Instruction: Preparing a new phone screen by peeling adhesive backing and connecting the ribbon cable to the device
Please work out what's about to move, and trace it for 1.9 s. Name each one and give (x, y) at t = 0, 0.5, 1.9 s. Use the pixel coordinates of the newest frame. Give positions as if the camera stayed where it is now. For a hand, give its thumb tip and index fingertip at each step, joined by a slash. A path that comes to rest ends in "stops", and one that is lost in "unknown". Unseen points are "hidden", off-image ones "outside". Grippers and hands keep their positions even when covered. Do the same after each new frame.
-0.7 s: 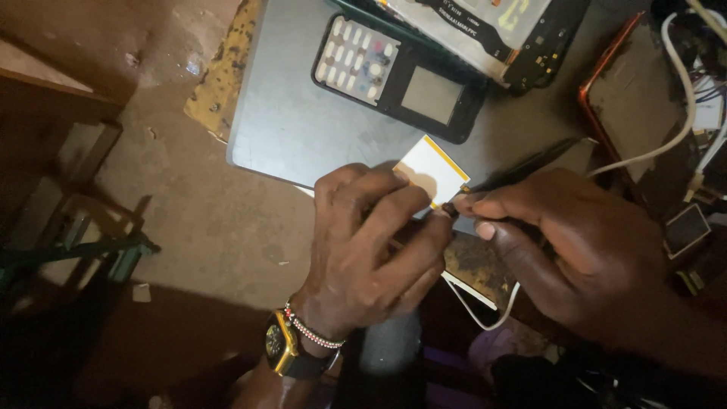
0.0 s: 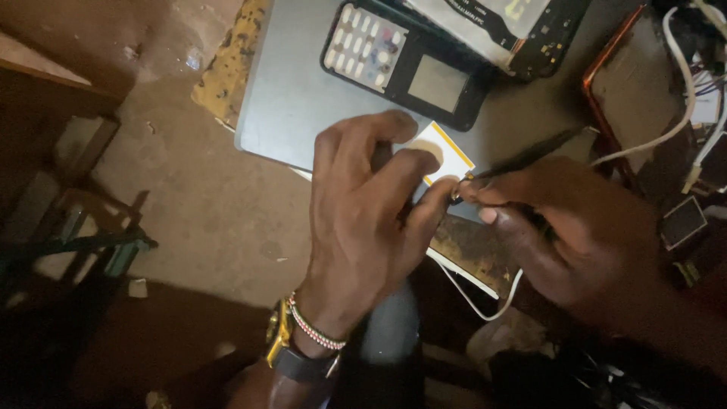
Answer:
left hand: (459, 176)/(429, 171) (445, 185)/(435, 150) (462, 169)/(445, 156)
right hand: (494, 207)/(475, 191) (484, 203)/(487, 188) (503, 230)/(471, 200)

